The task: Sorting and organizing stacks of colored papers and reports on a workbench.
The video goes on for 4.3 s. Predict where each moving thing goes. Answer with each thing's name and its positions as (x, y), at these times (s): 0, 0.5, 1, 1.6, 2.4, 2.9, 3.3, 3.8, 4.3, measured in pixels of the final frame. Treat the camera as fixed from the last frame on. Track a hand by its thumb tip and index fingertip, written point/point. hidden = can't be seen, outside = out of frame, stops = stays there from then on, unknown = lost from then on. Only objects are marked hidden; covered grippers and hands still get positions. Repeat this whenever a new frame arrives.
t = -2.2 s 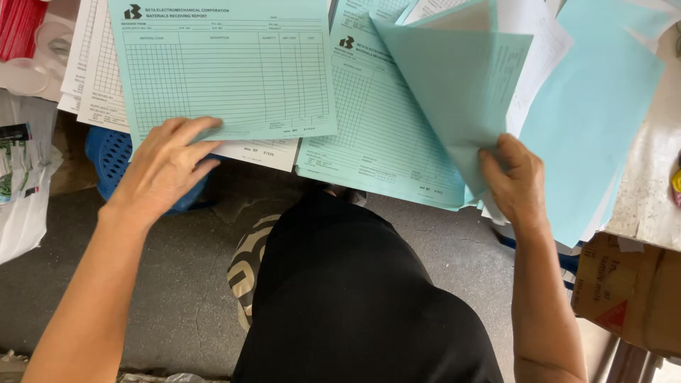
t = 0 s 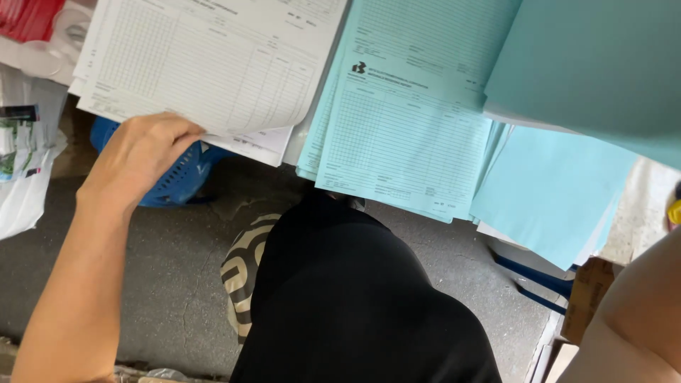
stack of blue and white papers with green backing: hidden hidden (596, 183) (620, 210) (527, 150) (536, 140) (533, 157) (534, 131) (535, 140)
blue printed report sheet: (415, 85) (415, 85) (415, 85) (411, 168) (507, 133) hidden hidden hidden hidden
white printed report sheet: (213, 48) (212, 39) (320, 75) (512, 94) hidden hidden hidden hidden hidden
left hand: (198, 140)/(199, 128) (154, 121)/(146, 119) (349, 197)/(355, 177) (438, 175)/(446, 167) (476, 266)/(508, 226) (509, 221)/(526, 206) (511, 250)/(520, 214) (519, 208)/(529, 197) (527, 204)/(528, 173)

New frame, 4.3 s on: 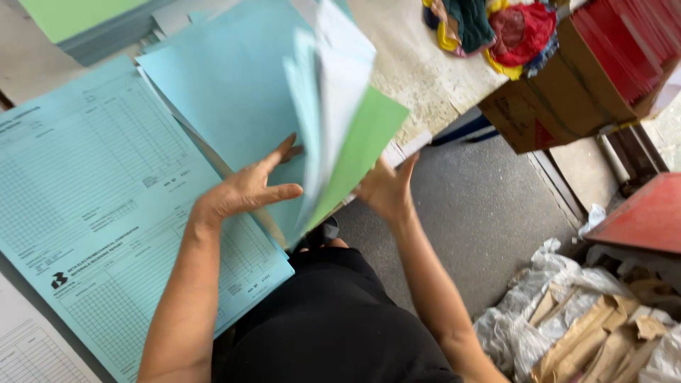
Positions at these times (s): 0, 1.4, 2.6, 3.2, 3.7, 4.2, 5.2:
stack of blue and white papers with green backing: (261, 112) (335, 141) (333, 52) (343, 67) (330, 59) (324, 138) (331, 134)
left hand: (292, 178)/(283, 143) (271, 147)/(246, 143) (239, 170)/(176, 130) (244, 128)/(200, 120) (224, 114)/(203, 104) (256, 140)/(233, 100) (250, 154)/(254, 166)
right hand: (417, 158)/(367, 137) (411, 110)/(408, 81) (477, 40)/(476, 20) (451, 41)/(457, 16) (444, 35)/(443, 16) (422, 107)/(393, 102) (414, 77)/(411, 76)

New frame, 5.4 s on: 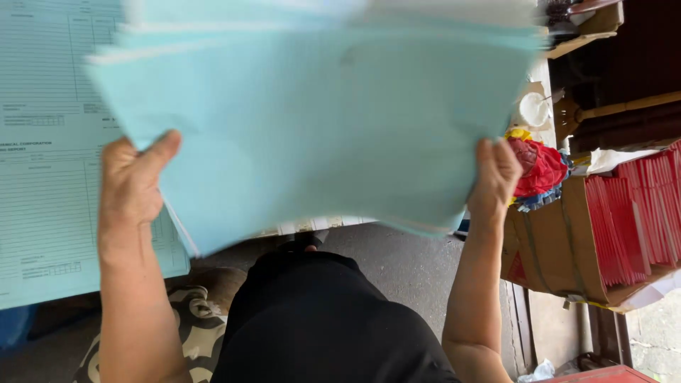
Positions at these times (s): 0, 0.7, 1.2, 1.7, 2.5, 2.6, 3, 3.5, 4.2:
stack of blue and white papers with green backing: (325, 122) (366, 140) (341, 119) (336, 144) (306, 167) (295, 171) (327, 184) (325, 183) (338, 135)
left hand: (180, 150)/(189, 160) (170, 154)/(162, 106) (193, 115)/(170, 97) (179, 142)/(162, 114) (244, 132)/(249, 116) (240, 121)/(242, 110) (236, 192)/(237, 145) (230, 172)/(231, 174) (160, 164)/(123, 134)
right hand: (483, 143)/(472, 137) (493, 179)/(554, 152) (511, 155)/(517, 145) (460, 173)/(477, 149) (402, 202)/(384, 181) (395, 220)/(361, 208) (415, 185)/(425, 140) (424, 175)/(422, 172) (516, 205)/(540, 185)

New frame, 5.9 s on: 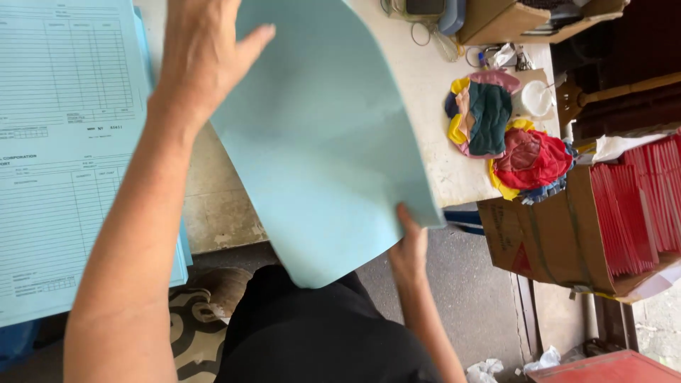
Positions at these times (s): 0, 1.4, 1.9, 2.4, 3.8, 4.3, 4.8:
stack of blue and white papers with green backing: (319, 138) (323, 154) (324, 145) (378, 88) (324, 194) (325, 197) (315, 186)
left hand: (271, 41)/outside (264, 135)/(259, 106) (260, 120)/(267, 131) (224, 142)/(229, 152) (290, 170)/(283, 122) (278, 177)/(290, 134) (267, 178)/(256, 163)
right hand: (399, 205)/(404, 191) (366, 134)/(371, 115) (382, 129)/(377, 118) (470, 141)/(470, 133) (378, 163)/(376, 119) (352, 157)/(374, 113) (355, 181)/(369, 162)

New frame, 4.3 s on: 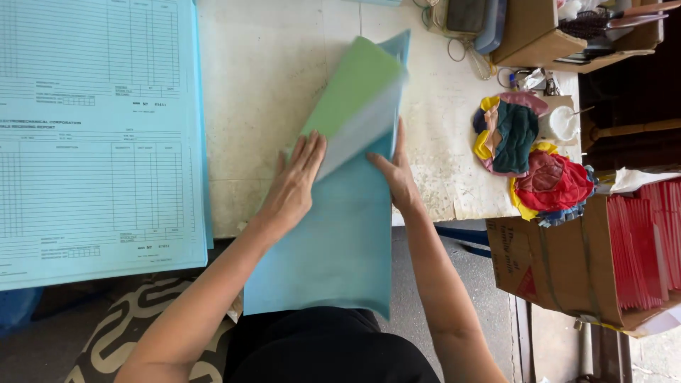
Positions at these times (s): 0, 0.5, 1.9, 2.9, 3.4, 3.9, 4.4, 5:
stack of blue and white papers with green backing: (335, 197) (326, 185) (370, 77) (328, 144) (336, 149) (372, 106) (362, 123) (364, 138)
left hand: (290, 172)/(308, 131) (280, 173)/(269, 156) (241, 122)/(230, 138) (283, 197)/(287, 196) (252, 121)/(243, 129) (210, 144)/(200, 125) (224, 131)/(208, 124) (234, 144)/(226, 121)
right hand: (367, 159)/(392, 117) (366, 183)/(381, 166) (452, 130)/(466, 111) (455, 168)/(434, 164) (432, 148)/(448, 134) (513, 165)/(525, 153) (498, 162)/(511, 148) (481, 162)/(500, 144)

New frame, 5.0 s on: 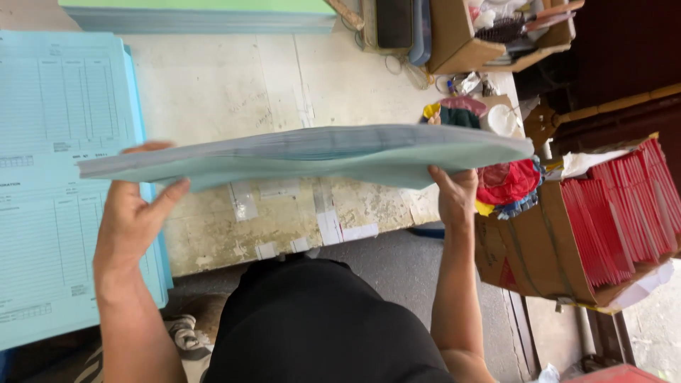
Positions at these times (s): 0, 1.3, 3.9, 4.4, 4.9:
stack of blue and white papers with green backing: (314, 157) (304, 168) hidden (183, 224) (183, 224)
green paper sheet: hidden hidden hidden outside (70, 157)
left hand: (179, 180)/(168, 159) (231, 161)/(236, 139) unknown
right hand: (435, 167)/(451, 148) (341, 140)/(351, 114) outside (61, 138)/(36, 146) (260, 147)/(237, 142)

